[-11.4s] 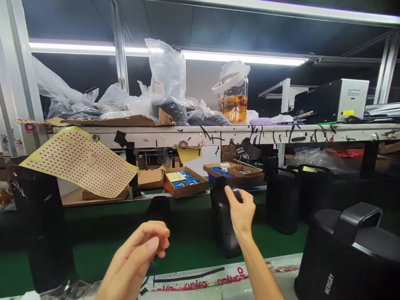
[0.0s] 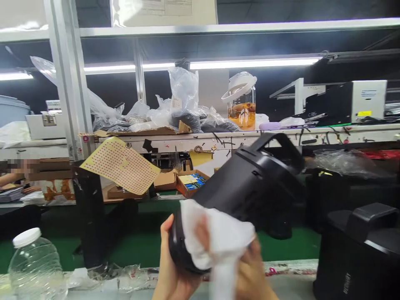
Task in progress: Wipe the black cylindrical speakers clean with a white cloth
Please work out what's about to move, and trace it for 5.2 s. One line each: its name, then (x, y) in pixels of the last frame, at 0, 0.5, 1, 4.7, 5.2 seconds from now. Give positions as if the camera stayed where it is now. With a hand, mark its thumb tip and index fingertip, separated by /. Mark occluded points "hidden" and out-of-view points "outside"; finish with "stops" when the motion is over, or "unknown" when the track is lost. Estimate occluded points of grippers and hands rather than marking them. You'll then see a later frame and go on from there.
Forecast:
black cylindrical Merkury speaker: (236, 200) (228, 225) (205, 218) (203, 229) (225, 237)
white cloth: hidden (214, 223) (262, 236) (272, 232) (271, 228)
left hand: (175, 218)/(190, 217) (189, 234)/(175, 203) (144, 219)/(141, 194) (143, 232)/(141, 199) (163, 213)/(172, 213)

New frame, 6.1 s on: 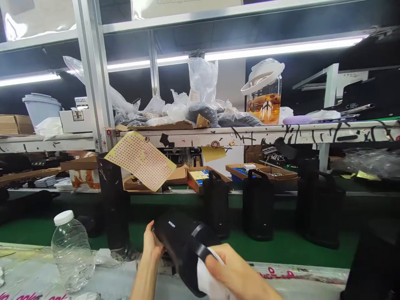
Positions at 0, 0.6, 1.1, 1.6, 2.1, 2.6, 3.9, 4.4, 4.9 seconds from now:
black cylindrical Merkury speaker: (186, 246) (182, 208) (182, 208) (182, 208) (182, 208) hidden hidden hidden hidden
black cylindrical Merkury speaker: (258, 207) (258, 207) (258, 207) (248, 206) (267, 231) (228, 216) (244, 225) (238, 226) (237, 209)
white cloth: (211, 279) (193, 230) (244, 178) (250, 181) (355, 230) (325, 209) (304, 204) (306, 208) (192, 227)
left hand: (158, 218)/(163, 220) (142, 214)/(145, 211) (149, 217)/(148, 213) (151, 215)/(151, 208) (199, 215)/(212, 217) (174, 202)/(181, 203) (190, 230)/(175, 198) (184, 209)/(188, 206) (179, 206)/(176, 195)
right hand: (209, 242)/(215, 265) (168, 229)/(173, 231) (252, 160)/(252, 169) (243, 168)/(244, 172) (353, 200)/(338, 199) (310, 193)/(299, 216) (301, 211)/(309, 205) (331, 209)/(314, 214) (203, 250)/(190, 229)

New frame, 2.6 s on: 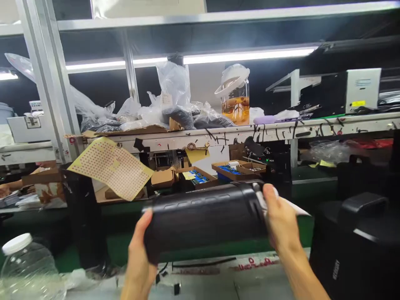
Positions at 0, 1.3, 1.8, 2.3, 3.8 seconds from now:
black cylindrical Merkury speaker: (205, 222) (219, 229) (214, 231) (213, 213) (208, 215)
white cloth: (284, 205) (270, 201) (271, 205) (164, 240) (259, 242)
left hand: (148, 215)/(157, 214) (157, 246)/(148, 211) (159, 221)/(163, 217) (150, 219)/(151, 206) (130, 224)/(145, 206)
right hand: (272, 191)/(266, 213) (268, 209)/(276, 202) (288, 205)/(277, 211) (175, 264)/(161, 244) (256, 195)/(253, 197)

